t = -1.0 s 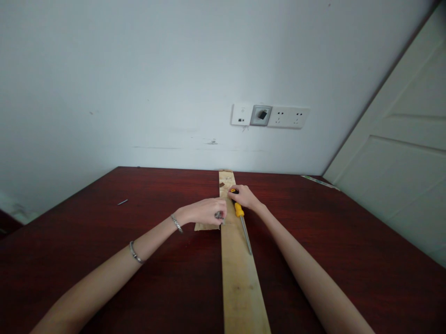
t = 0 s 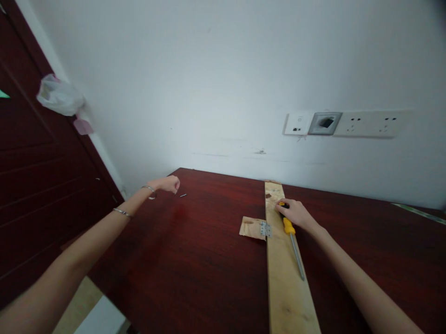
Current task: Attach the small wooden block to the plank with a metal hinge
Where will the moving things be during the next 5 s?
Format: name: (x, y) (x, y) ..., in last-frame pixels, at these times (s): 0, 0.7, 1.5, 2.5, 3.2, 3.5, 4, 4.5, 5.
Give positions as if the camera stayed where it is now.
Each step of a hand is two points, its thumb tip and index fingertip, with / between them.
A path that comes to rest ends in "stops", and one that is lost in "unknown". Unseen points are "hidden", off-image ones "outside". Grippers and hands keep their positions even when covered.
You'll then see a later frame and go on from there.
yellow and black screwdriver: (290, 231) (290, 231) (287, 228) (291, 216) (285, 190) (277, 195) (276, 198) stops
left hand: (174, 192)/(175, 192) (171, 200)/(171, 200) (262, 204)/(261, 199) (268, 230)/(264, 215) (259, 246)/(263, 218) (258, 245)/(262, 223) stops
right hand: (278, 206)/(275, 207) (278, 206)/(275, 207) (278, 204)/(276, 205) (291, 188)/(287, 190) (294, 166)/(300, 156) (280, 174)/(284, 164) (279, 176)/(282, 167) stops

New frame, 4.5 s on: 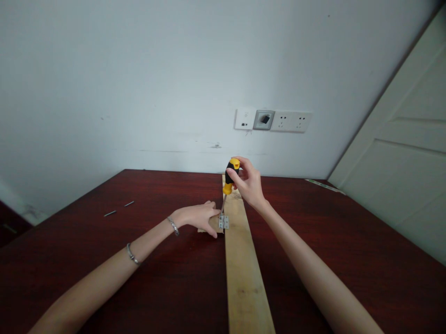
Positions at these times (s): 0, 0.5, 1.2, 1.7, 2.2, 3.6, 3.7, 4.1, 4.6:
right hand: (228, 170)/(231, 162) (227, 172)/(229, 162) (230, 172)/(227, 158) (232, 171)/(225, 156) (219, 182)/(214, 168) (227, 176)/(217, 161) (226, 178)/(219, 162) (224, 179)/(220, 162) (221, 182)/(217, 165)

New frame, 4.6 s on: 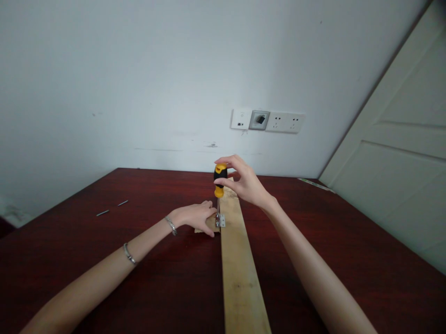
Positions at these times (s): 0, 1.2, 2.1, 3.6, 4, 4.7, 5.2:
yellow and black screwdriver: (219, 194) (219, 194) (237, 206) (236, 212) stops
silver screw: hidden hidden (217, 216) (217, 217) (218, 215) (196, 190) (124, 192)
left hand: (213, 238)/(220, 215) (214, 237)/(220, 215) (214, 218)/(217, 213) (217, 217)/(217, 218) (217, 215)/(217, 214) (196, 191)/(195, 190) (122, 192)/(125, 192)
right hand: (218, 181)/(214, 164) (218, 183)/(212, 163) (231, 186)/(229, 178) (230, 194)/(228, 190) stops

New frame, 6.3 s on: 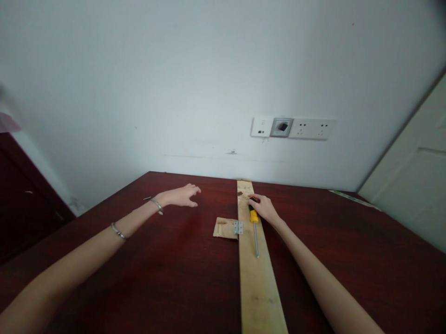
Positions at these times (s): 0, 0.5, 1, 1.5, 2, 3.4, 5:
yellow and black screwdriver: (254, 220) (256, 220) (256, 220) (252, 199) (243, 201) (240, 204) (243, 199)
left hand: (195, 206)/(200, 194) (231, 243)/(236, 222) (232, 242)/(235, 225) (232, 242)/(236, 226) (232, 241)/(242, 225) (231, 240)/(239, 227) (231, 244)/(239, 222)
right hand: (250, 200)/(248, 196) (250, 200)/(247, 196) (250, 200)/(248, 195) (255, 176)/(256, 162) (244, 182)/(243, 163) (238, 188)/(234, 171) (244, 183)/(242, 164)

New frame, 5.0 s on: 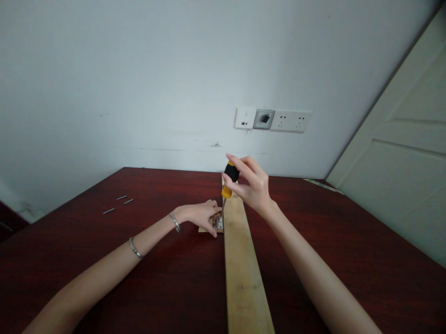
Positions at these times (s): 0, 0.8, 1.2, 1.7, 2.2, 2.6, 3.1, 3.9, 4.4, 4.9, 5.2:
small wooden block: (211, 225) (211, 225) (211, 225) (211, 225) (211, 225) (211, 225) (211, 225) (211, 225) (214, 225) (208, 220) (197, 211)
metal hinge: (218, 223) (218, 223) (218, 223) (218, 223) (218, 223) (218, 223) (218, 223) (218, 223) (218, 223) (214, 217) (206, 209)
yellow and black screwdriver: (226, 193) (235, 186) (226, 187) (151, 211) (117, 230) (108, 233) (101, 232) (98, 228) stops
silver screw: hidden (221, 217) (187, 186) (149, 196) (118, 203) (97, 208) stops
left hand: (216, 238)/(223, 215) (221, 219)/(221, 220) (187, 188)/(188, 189) unknown
right hand: (228, 176)/(225, 156) (240, 165)/(240, 143) (233, 156)/(241, 138) (159, 189)/(164, 190) (127, 208)/(138, 206) (120, 212)/(138, 202) (121, 205)/(142, 199) (213, 185)/(212, 187) (234, 210)/(231, 214) (226, 205)/(222, 206) (205, 217)/(201, 210)

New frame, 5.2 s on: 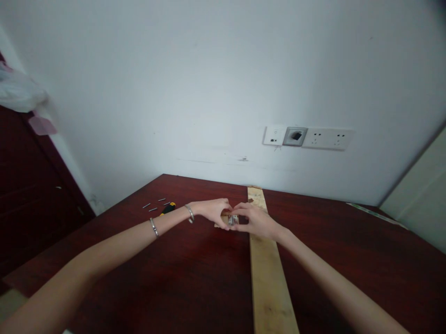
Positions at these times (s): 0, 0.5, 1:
small wooden block: (225, 221) (206, 215) (181, 201)
metal hinge: (233, 220) (213, 217) (195, 206)
left hand: (228, 231)/(231, 217) (207, 226)/(212, 212) (181, 208)/(181, 200)
right hand: (233, 228)/(229, 220) (215, 228)/(212, 223) (196, 207)/(196, 209)

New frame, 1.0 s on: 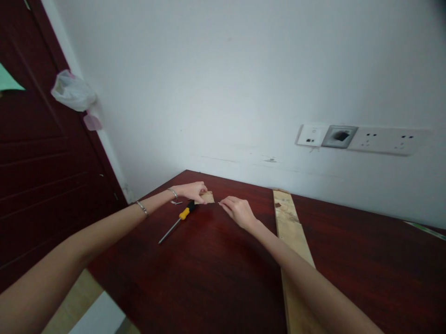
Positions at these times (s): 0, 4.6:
long wooden plank: (296, 255) (227, 192)
small wooden block: (206, 198) (171, 192)
right hand: (222, 206)/(221, 207) (247, 221)/(246, 196)

